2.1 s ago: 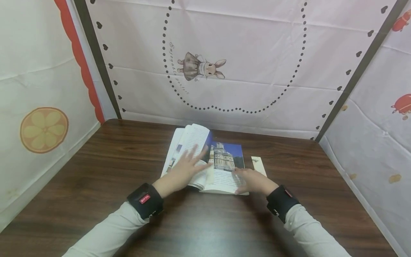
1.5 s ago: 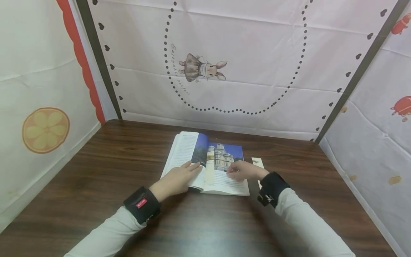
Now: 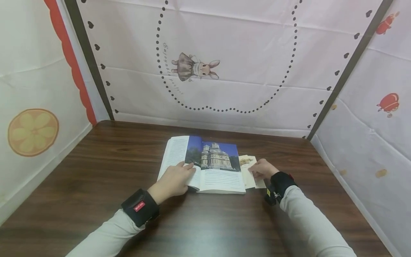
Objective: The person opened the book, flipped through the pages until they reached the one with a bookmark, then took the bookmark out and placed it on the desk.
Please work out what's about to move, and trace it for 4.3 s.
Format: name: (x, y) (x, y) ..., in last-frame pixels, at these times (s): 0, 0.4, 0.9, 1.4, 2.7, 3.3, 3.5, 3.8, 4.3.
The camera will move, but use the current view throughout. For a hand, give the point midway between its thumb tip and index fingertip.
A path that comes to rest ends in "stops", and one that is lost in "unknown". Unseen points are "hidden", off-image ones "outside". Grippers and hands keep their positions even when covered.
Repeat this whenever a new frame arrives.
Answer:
cream bookmark with brown picture: (247, 171) (244, 172) (241, 162) stops
left hand: (182, 175) (179, 175) (179, 176) (180, 176) (177, 169) (171, 163) (179, 174) (181, 177) (195, 180)
right hand: (241, 170) (238, 171) (222, 169) (216, 183) (208, 157) (216, 181) (217, 181) (221, 178) (209, 165)

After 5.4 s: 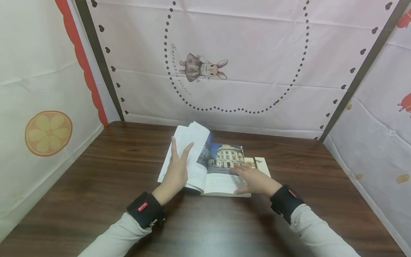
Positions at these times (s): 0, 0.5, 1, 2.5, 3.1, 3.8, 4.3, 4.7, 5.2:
left hand: (181, 155) (194, 180) (202, 178) (175, 160) (193, 181) (203, 180) (203, 180) (196, 173) (178, 153)
right hand: (224, 179) (225, 182) (231, 179) (225, 184) (226, 184) (228, 172) (218, 162) (220, 154) (224, 181)

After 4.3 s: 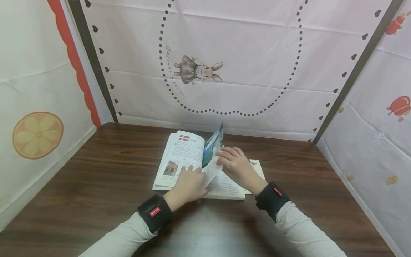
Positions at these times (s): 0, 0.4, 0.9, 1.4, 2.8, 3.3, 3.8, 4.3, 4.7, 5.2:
cream bookmark with green picture: hidden hidden hidden hidden hidden (206, 172) (206, 172) (206, 172) (206, 171) (220, 172)
left hand: (197, 182) (191, 175) (173, 156) (190, 179) (197, 182) (183, 161) (174, 158) (187, 175) (192, 184) (190, 185)
right hand: (212, 164) (215, 156) (218, 183) (218, 186) (216, 170) (219, 164) (219, 185) (208, 177) (200, 174) (217, 176)

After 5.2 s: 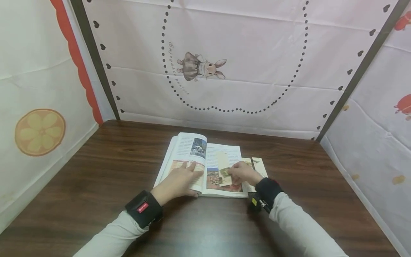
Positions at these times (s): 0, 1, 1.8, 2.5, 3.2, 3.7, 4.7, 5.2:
cream bookmark with green picture: (223, 170) (257, 175) (259, 166) stops
left hand: (193, 183) (193, 183) (192, 179) (201, 178) (190, 168) (175, 158) (192, 175) (200, 179)
right hand: (220, 174) (242, 173) (223, 184) (220, 163) (215, 157) (224, 184) (223, 184) (210, 168)

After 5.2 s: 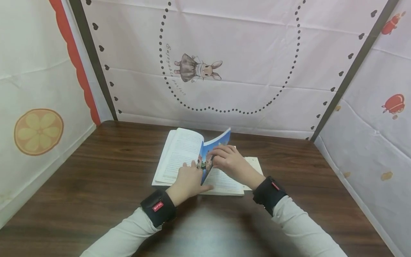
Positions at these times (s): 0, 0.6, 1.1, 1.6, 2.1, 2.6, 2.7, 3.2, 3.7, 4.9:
left hand: (197, 177) (187, 171) (165, 160) (184, 175) (196, 181) (201, 178) (199, 178) (193, 175) (174, 150) (192, 181)
right hand: (206, 166) (209, 157) (220, 182) (221, 183) (224, 175) (218, 163) (216, 162) (218, 158) (223, 178) (223, 178)

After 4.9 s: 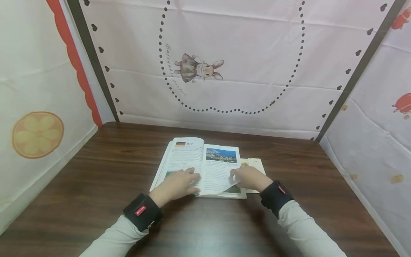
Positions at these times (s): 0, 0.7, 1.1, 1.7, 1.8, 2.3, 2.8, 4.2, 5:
left hand: (193, 183) (196, 181) (189, 174) (172, 160) (180, 166) (192, 179) (193, 178) (176, 153) (192, 179)
right hand: (225, 180) (216, 159) (218, 168) (220, 185) (220, 184) (220, 185) (220, 185) (221, 171) (212, 174)

